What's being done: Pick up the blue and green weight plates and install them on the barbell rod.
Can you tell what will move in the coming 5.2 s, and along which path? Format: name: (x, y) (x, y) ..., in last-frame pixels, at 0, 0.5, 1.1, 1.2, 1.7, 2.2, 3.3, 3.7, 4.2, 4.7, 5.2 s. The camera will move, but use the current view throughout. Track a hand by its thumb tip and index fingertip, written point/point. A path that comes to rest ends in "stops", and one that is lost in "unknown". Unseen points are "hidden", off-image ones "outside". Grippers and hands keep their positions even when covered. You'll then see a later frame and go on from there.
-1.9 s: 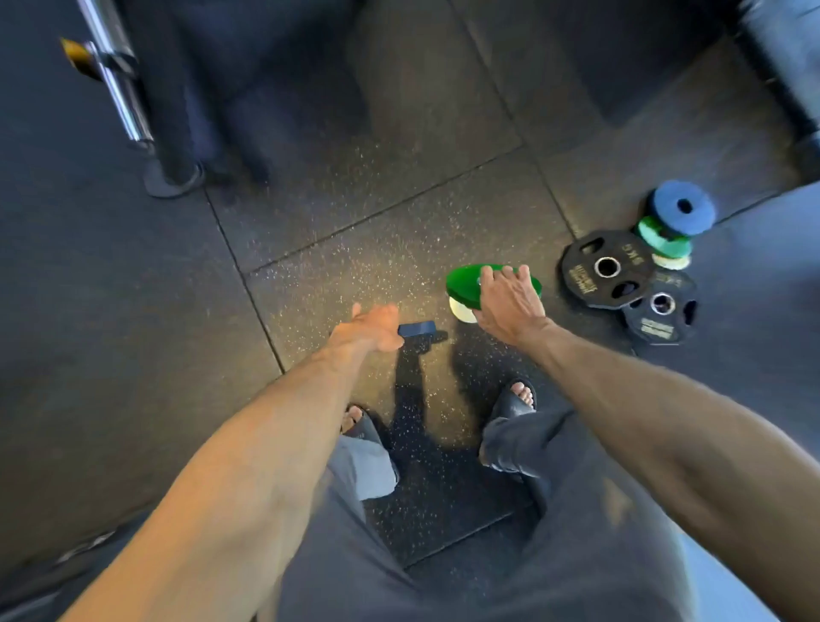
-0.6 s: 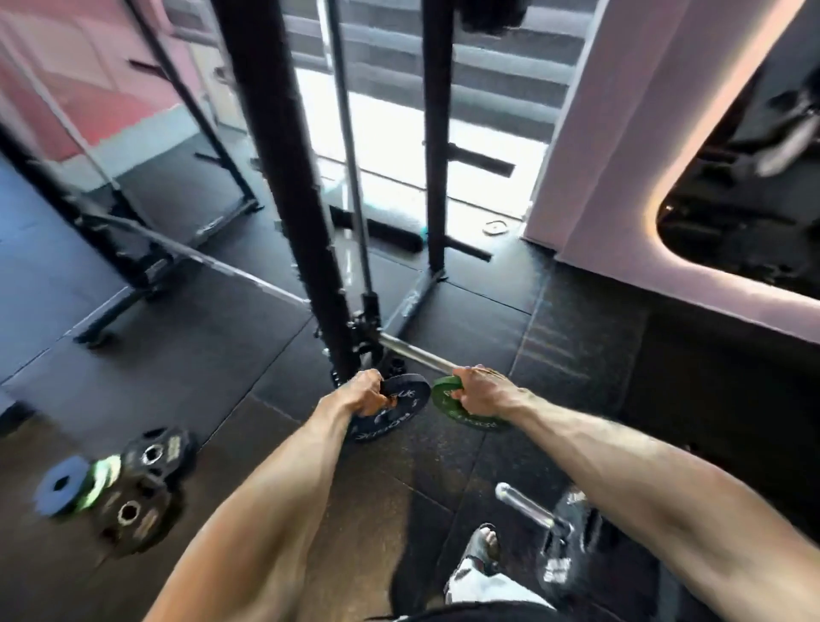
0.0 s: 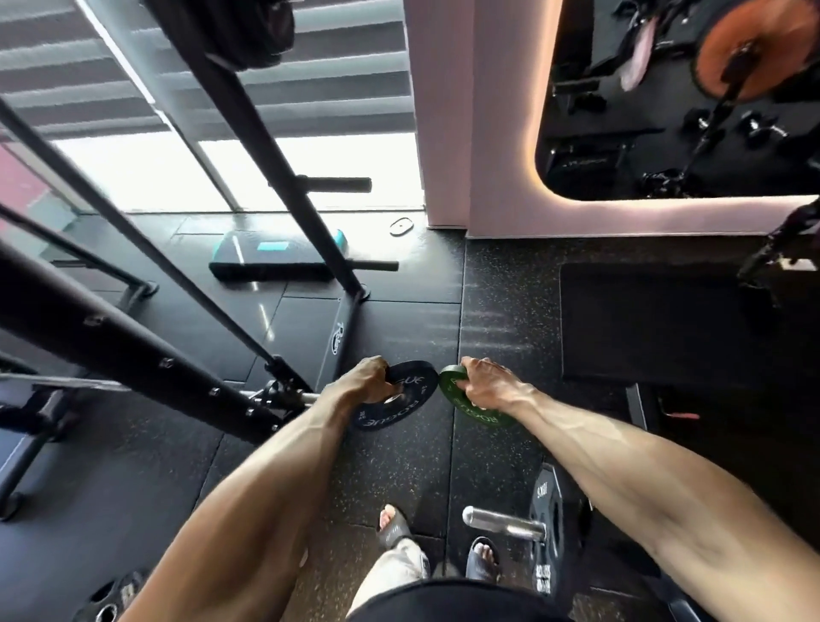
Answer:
blue Rogue weight plate: (393, 395) (415, 315) (412, 267) (413, 253) (393, 199) (373, 188) (321, 179) (317, 168) stops
green Rogue weight plate: (475, 396) (474, 316) (465, 259) (464, 240) (440, 174) (406, 155) (375, 153) (361, 158) (348, 155) (328, 146) (336, 150)
left hand: (403, 395)/(391, 388) (418, 305)/(410, 301) (421, 248)/(410, 248) (420, 236)/(409, 238) (394, 178)/(386, 186) (372, 169)/(365, 176) (319, 168)/(311, 168) (312, 162)/(304, 162) (342, 189)/(345, 194) (319, 184)/(318, 183) (380, 262)/(380, 273)
right hand: (459, 381)/(462, 376) (467, 307)/(474, 306) (463, 251)/(468, 250) (459, 240)/(462, 239) (434, 185)/(433, 185) (404, 172)/(403, 172) (374, 172)/(372, 173) (362, 176)/(357, 177) (346, 170)/(344, 170) (328, 162)/(322, 164) (363, 236)/(360, 242)

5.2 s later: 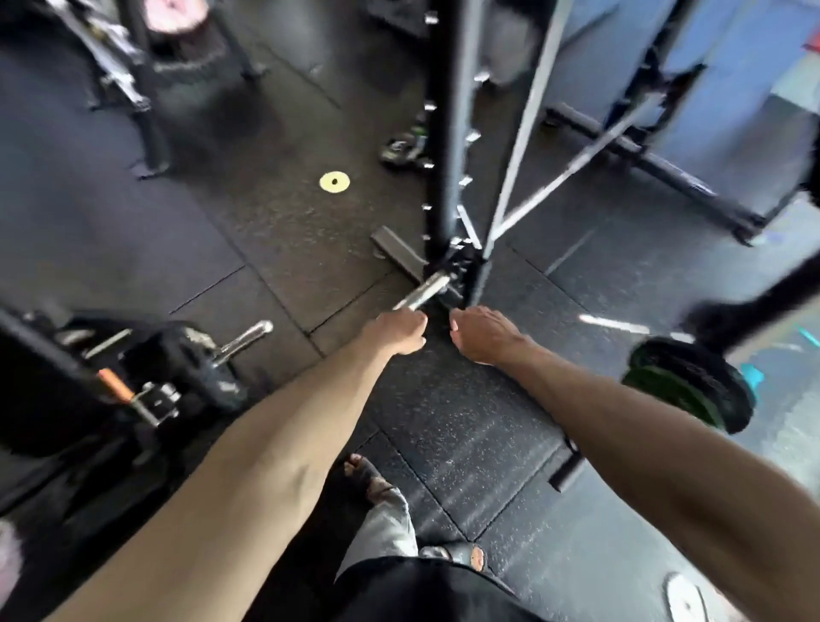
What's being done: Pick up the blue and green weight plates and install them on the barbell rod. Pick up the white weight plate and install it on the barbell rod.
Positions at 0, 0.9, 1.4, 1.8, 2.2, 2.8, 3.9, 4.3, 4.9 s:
small white Rogue weight plate: (334, 182) (334, 182) (334, 182) (334, 182) (334, 182) (334, 182) (321, 175) (295, 137) (238, 149)
left hand: (420, 337)/(413, 333) (222, 286)/(220, 294) (232, 183)/(232, 193) (237, 135)/(238, 141) (260, 118)/(262, 125) (314, 179)/(318, 179) (317, 180)/(319, 178) (297, 139)/(293, 139) (248, 151)/(244, 145)
right hand: (455, 328)/(459, 327) (265, 267)/(274, 275) (259, 177)/(265, 188) (261, 125)/(266, 136) (280, 118)/(283, 126) (329, 177)/(333, 177) (327, 177)/(323, 183) (301, 149)/(311, 152) (241, 182)/(245, 184)

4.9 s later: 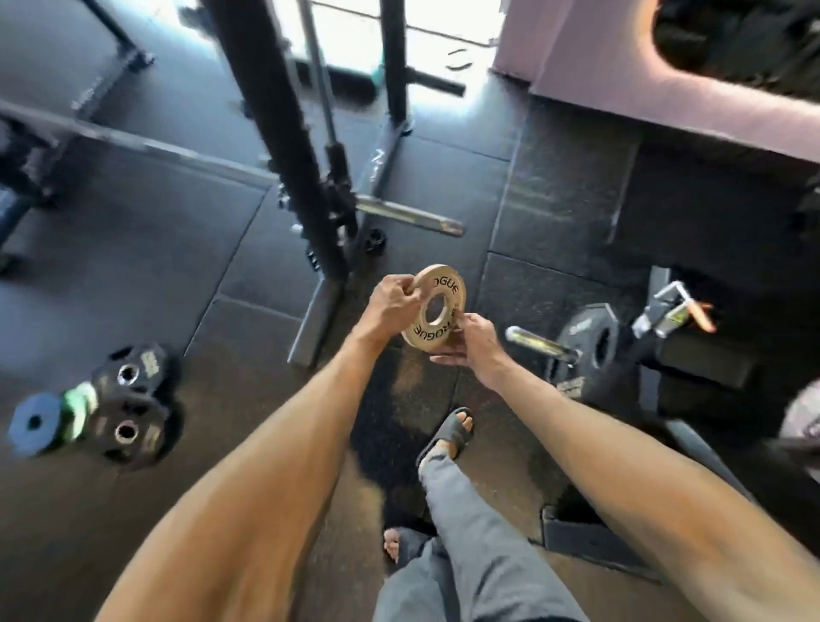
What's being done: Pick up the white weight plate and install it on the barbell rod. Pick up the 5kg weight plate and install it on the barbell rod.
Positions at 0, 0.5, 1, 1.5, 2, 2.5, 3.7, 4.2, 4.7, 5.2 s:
small white Rogue weight plate: (434, 308) (571, 118) outside outside outside outside outside hidden hidden hidden
left hand: (434, 281)/(424, 303) (553, 104)/(544, 121) outside outside outside outside (430, 38)/(427, 50) (442, 263)/(451, 273) (396, 376)/(407, 386) (193, 389)/(205, 391)
right hand: (458, 309)/(451, 318) (579, 145)/(569, 150) outside/(573, 4) outside outside outside outside (430, 200)/(424, 210) (376, 319)/(373, 319) (186, 336)/(197, 338)

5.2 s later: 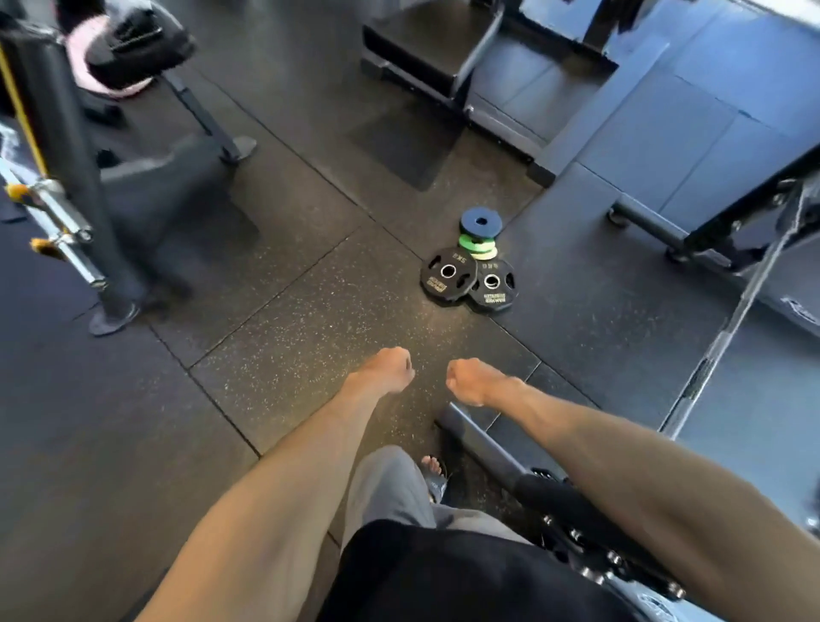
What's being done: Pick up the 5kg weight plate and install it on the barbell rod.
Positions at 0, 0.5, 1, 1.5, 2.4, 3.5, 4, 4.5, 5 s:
black 5kg Hammer Strength plate: (448, 273) (448, 273) (448, 273) (448, 273) (448, 273) (571, 46) outside outside outside
left hand: (412, 365)/(408, 372) (441, 237)/(437, 244) (451, 202)/(447, 209) (437, 223)/(435, 227) (433, 262)/(429, 256) (542, 35)/(540, 25) outside outside outside
right hand: (456, 375)/(455, 378) (481, 253)/(476, 262) (479, 222)/(475, 231) (467, 243)/(464, 249) (465, 284)/(477, 285) (608, 57)/(623, 57) outside outside outside

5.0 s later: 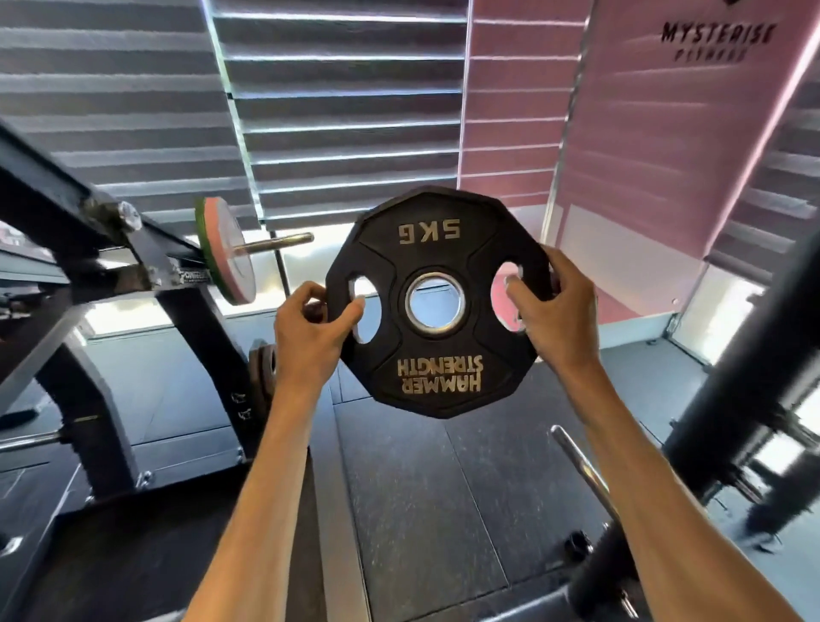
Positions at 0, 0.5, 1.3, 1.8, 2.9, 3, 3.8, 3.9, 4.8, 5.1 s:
black 5kg Hammer Strength plate: (436, 303) (475, 204) (585, 182) (692, 171) outside outside outside outside hidden hidden
left hand: (366, 295)/(343, 307) (436, 197)/(422, 199) (561, 171)/(549, 175) (673, 159)/(663, 160) outside outside outside outside (594, 345)/(596, 348) (539, 356)/(543, 360)
right hand: (510, 276)/(518, 248) (518, 195)/(528, 178) (613, 177)/(628, 168) (714, 164)/(728, 159) outside outside outside outside (567, 337)/(561, 327) (519, 350)/(516, 342)

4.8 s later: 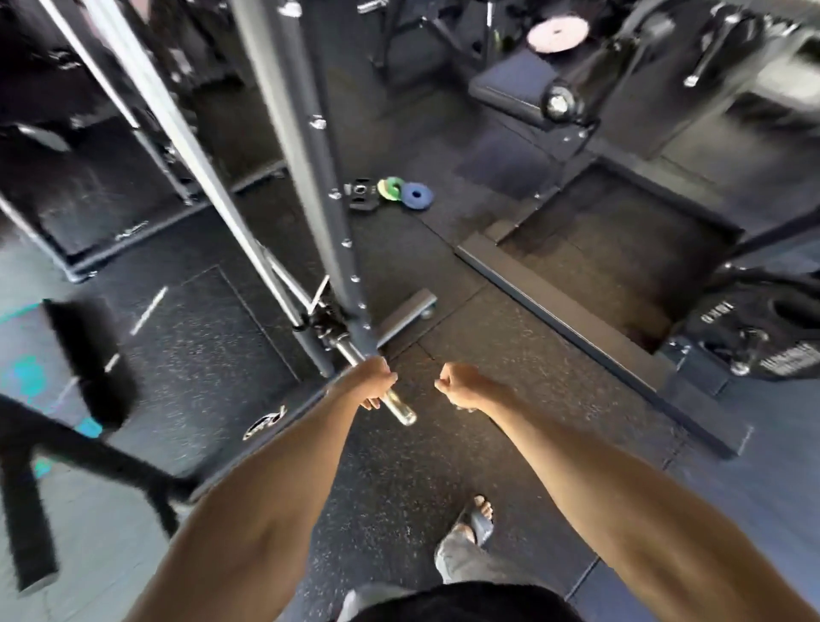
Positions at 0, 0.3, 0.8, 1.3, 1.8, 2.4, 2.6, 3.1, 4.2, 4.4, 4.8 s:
black 5kg Hammer Strength plate: (361, 192) (361, 192) (361, 192) (361, 192) (361, 192) (361, 192) (361, 192) (360, 192) (338, 161) (325, 130) outside
left hand: (396, 372)/(391, 383) (470, 322)/(463, 334) (474, 230)/(468, 242) (437, 167)/(434, 177) (396, 129)/(394, 138) (353, 132)/(353, 141) (351, 154)/(352, 162) (355, 198)/(349, 210) (330, 169)/(324, 174) (311, 134)/(305, 141) (233, 1)/(218, 3)
right hand: (440, 379)/(455, 391) (501, 332)/(513, 347) (499, 231)/(509, 241) (464, 166)/(469, 173) (411, 125)/(415, 132) (366, 123)/(371, 128) (362, 139)/(365, 143) (363, 174)/(360, 170) (336, 137)/(341, 135) (324, 103)/(331, 104) outside

